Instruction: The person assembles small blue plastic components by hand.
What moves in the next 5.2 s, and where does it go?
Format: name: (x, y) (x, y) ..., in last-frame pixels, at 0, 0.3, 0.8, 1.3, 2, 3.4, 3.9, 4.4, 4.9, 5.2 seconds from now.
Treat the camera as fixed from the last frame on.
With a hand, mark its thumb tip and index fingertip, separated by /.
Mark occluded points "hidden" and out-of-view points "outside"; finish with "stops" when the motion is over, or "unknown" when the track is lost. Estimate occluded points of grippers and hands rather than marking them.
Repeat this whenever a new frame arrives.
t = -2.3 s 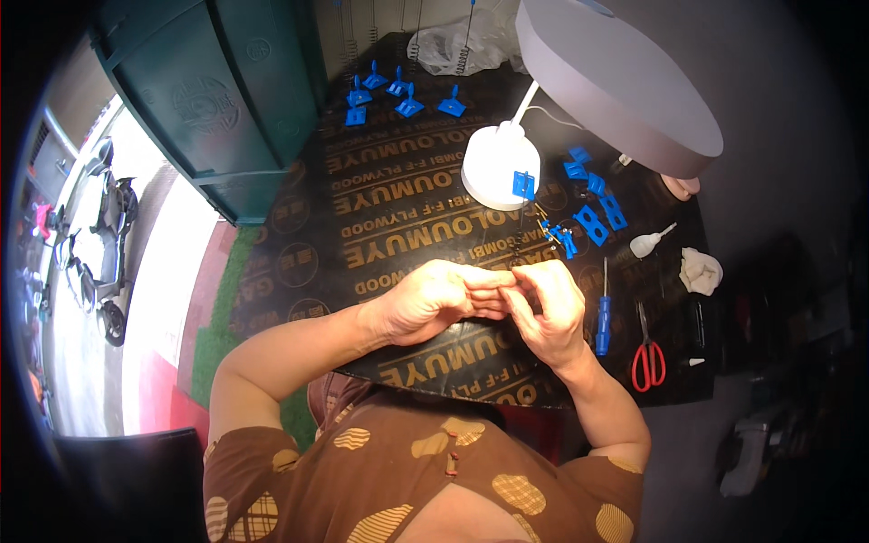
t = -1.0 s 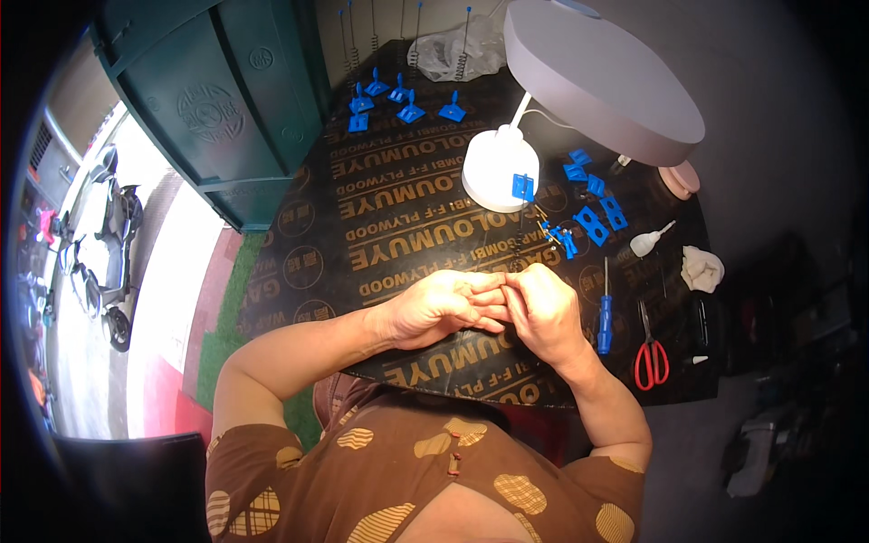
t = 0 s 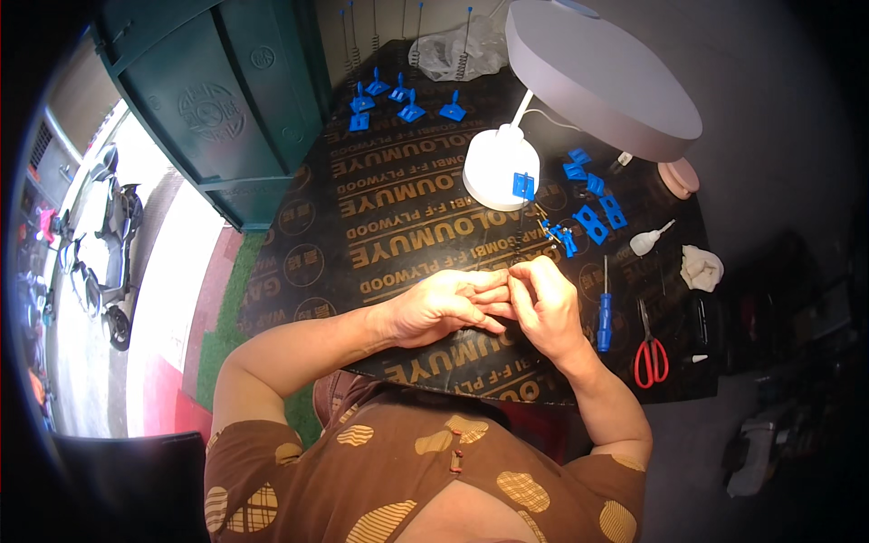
left hand: (484, 319)/(520, 280) (485, 332)/(523, 273) (481, 335)/(521, 273) (484, 338)/(522, 280) (480, 308)/(523, 266) (424, 252)/(431, 223) (429, 293)/(429, 266) (437, 296)/(438, 273) (437, 312)/(437, 278) (436, 312)/(437, 277)
right hand: (515, 280)/(518, 275) (519, 276)/(521, 270) (524, 274)/(524, 271) (524, 277)/(523, 276) (539, 270)/(533, 280) (547, 259)/(552, 238) (637, 253)/(634, 240) (614, 266)/(610, 261) (570, 239)/(577, 239) (571, 238)/(579, 234)

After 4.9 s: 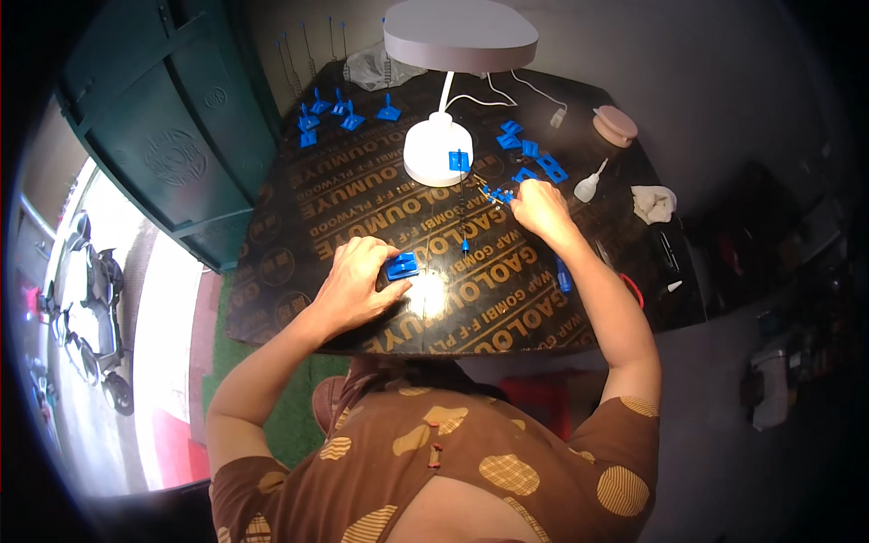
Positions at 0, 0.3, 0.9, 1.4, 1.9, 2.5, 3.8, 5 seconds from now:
blue plastic square base plate: (401, 266) (402, 265) (404, 266) (417, 265) (418, 267) (416, 266) (418, 265) (442, 235)
small blue plastic stem: hidden hidden (483, 191) (456, 212) (426, 255) hidden hidden (465, 222)
left hand: (402, 286)/(395, 255) (401, 286)/(396, 255) (401, 279)/(400, 256) (414, 275)/(414, 255) (414, 278)/(414, 258) (414, 276)/(414, 257) (412, 274)/(410, 258) (440, 243)/(447, 228)
right hand: (517, 203)/(524, 201) (518, 202)/(526, 197) (485, 190)/(472, 182) (467, 219)/(457, 211) (441, 243)/(437, 239) (426, 256)/(420, 248) (444, 234)/(437, 230) (459, 225)/(457, 228)

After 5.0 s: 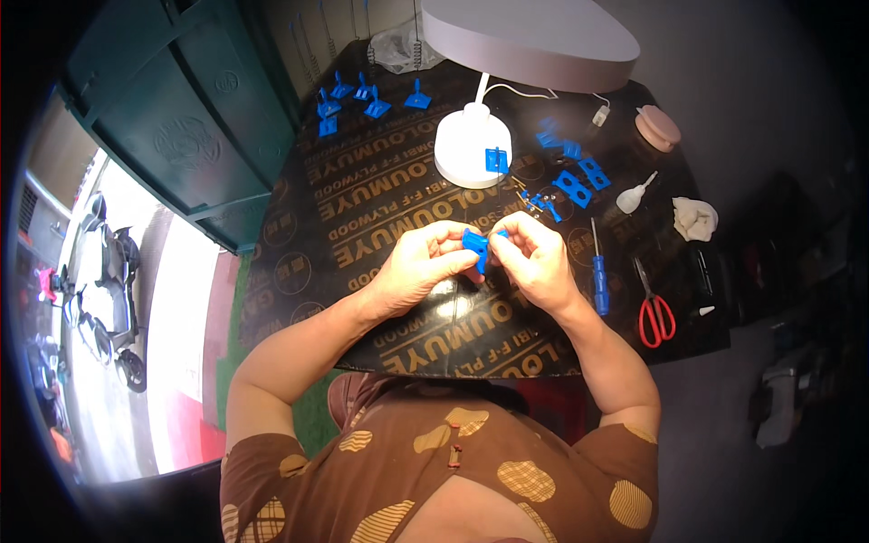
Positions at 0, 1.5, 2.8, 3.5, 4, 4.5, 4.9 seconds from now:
small blue plastic stem: (501, 235) (510, 249) (511, 254) (506, 241) (488, 249) stops
left hand: (472, 258)/(480, 239) (466, 270)/(483, 241) (468, 276)/(484, 248) (472, 268)/(482, 255) stops

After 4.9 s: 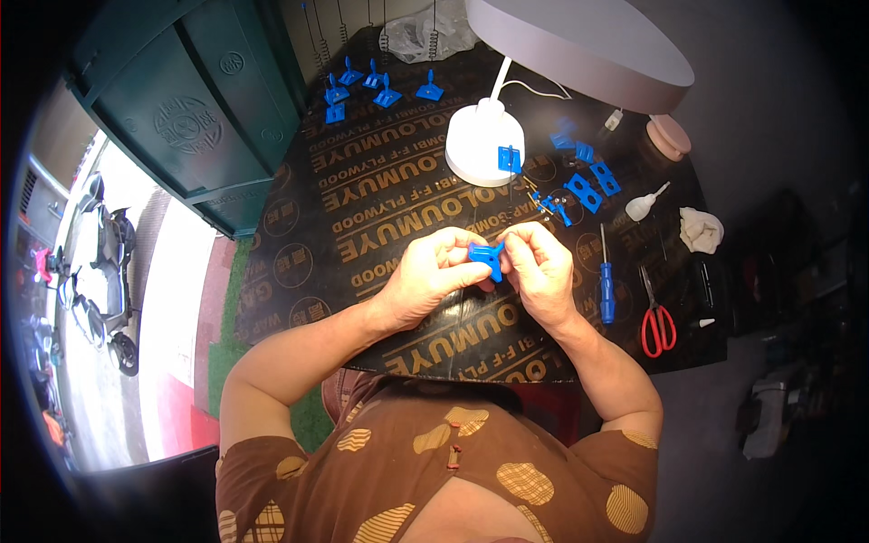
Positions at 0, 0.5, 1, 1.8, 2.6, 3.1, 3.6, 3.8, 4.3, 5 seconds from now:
blue plastic square base plate: (485, 259) (480, 252) (468, 236) (484, 239) (471, 225) (463, 219) (465, 221) stops
small blue plastic stem: (498, 248) (498, 236) (486, 218) (484, 217) (462, 204) (454, 200) (455, 202) stops
left hand: (482, 270)/(490, 249) (479, 260)/(483, 241) (465, 240)/(471, 227) (468, 245)/(476, 237) (460, 235)/(460, 221) stops
right hand: (507, 241)/(500, 244) (504, 241)/(495, 234) (483, 256)/(488, 233) (501, 243)/(492, 234) (506, 234)/(499, 219) (582, 195)/(581, 184) (596, 202)/(596, 201) (613, 202)/(611, 201) (571, 210)/(573, 209) (556, 219)/(560, 217)

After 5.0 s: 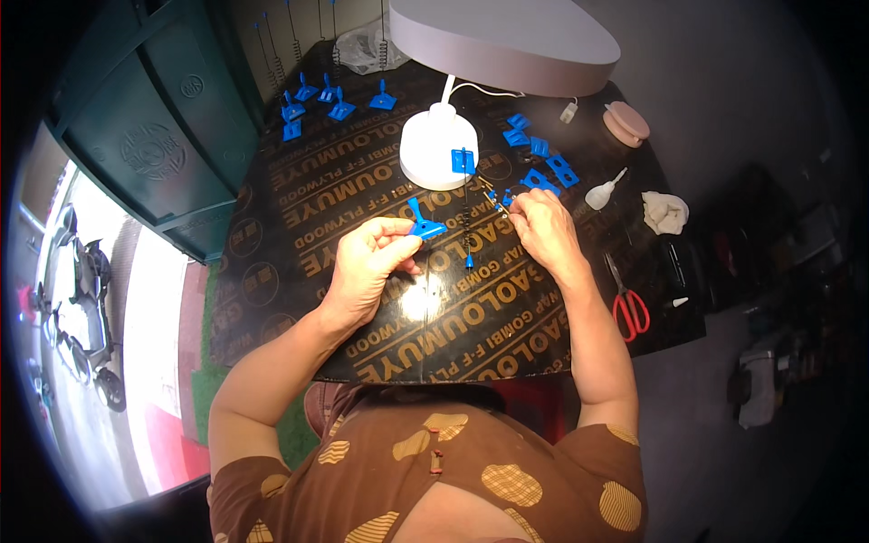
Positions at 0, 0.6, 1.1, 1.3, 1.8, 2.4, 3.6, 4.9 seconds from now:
blue plastic square base plate: (426, 229) (430, 229) (429, 235) (432, 238) (433, 241) stops
small blue plastic stem: (415, 210) (419, 209) (425, 215) (429, 218) (434, 222) (437, 257) stops
left hand: (413, 239)/(414, 228) (413, 239)/(417, 229) (426, 248)/(417, 228) (430, 253)/(421, 230) (432, 261)/(422, 235) (428, 257)/(421, 238) (429, 261)/(434, 225) (428, 257)/(430, 223)
right hand: (516, 216)/(519, 213) (524, 215)/(526, 211) (470, 256)/(475, 252) (463, 261)/(468, 256) (462, 261)/(468, 259) (459, 259)/(465, 255) (460, 247)/(460, 254) (460, 246)/(458, 250)

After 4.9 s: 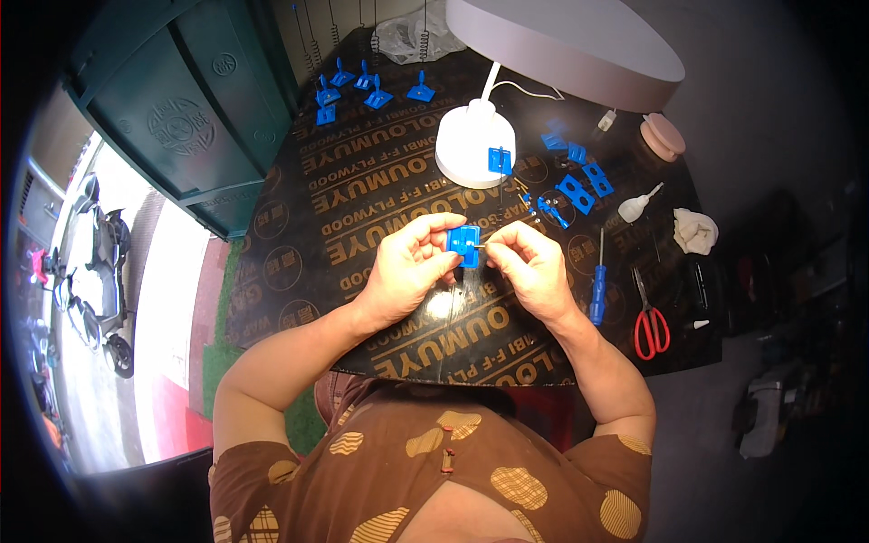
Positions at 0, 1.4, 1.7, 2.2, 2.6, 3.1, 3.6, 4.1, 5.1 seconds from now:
blue plastic square base plate: (463, 246) (466, 245) (468, 249) (469, 251) (464, 245) (453, 236) (448, 237) (452, 235) (453, 231)
small blue plastic stem: (470, 257) (475, 257) (473, 251) (469, 238) (458, 233) (448, 224) (442, 223) (449, 222) (450, 218)
thin brass pin: (479, 246) (485, 248) (484, 245) (481, 247) (474, 242) (462, 236) (456, 237) (463, 235) (463, 232)
left hand: (457, 256)/(462, 221) (461, 259)/(465, 223) (460, 258)/(464, 222) (459, 252)/(466, 229) (453, 245)/(462, 225) (446, 234)/(454, 209) (443, 236)/(450, 216) (451, 235)/(457, 216) (448, 230)/(454, 212)
right hand: (490, 248)/(488, 251) (495, 244)/(487, 253) (497, 243)/(487, 251) (491, 242)/(493, 255) (481, 239)/(485, 247) (470, 237)/(476, 242) (462, 240)/(469, 243) (471, 237)/(479, 238) (470, 236)/(479, 235)

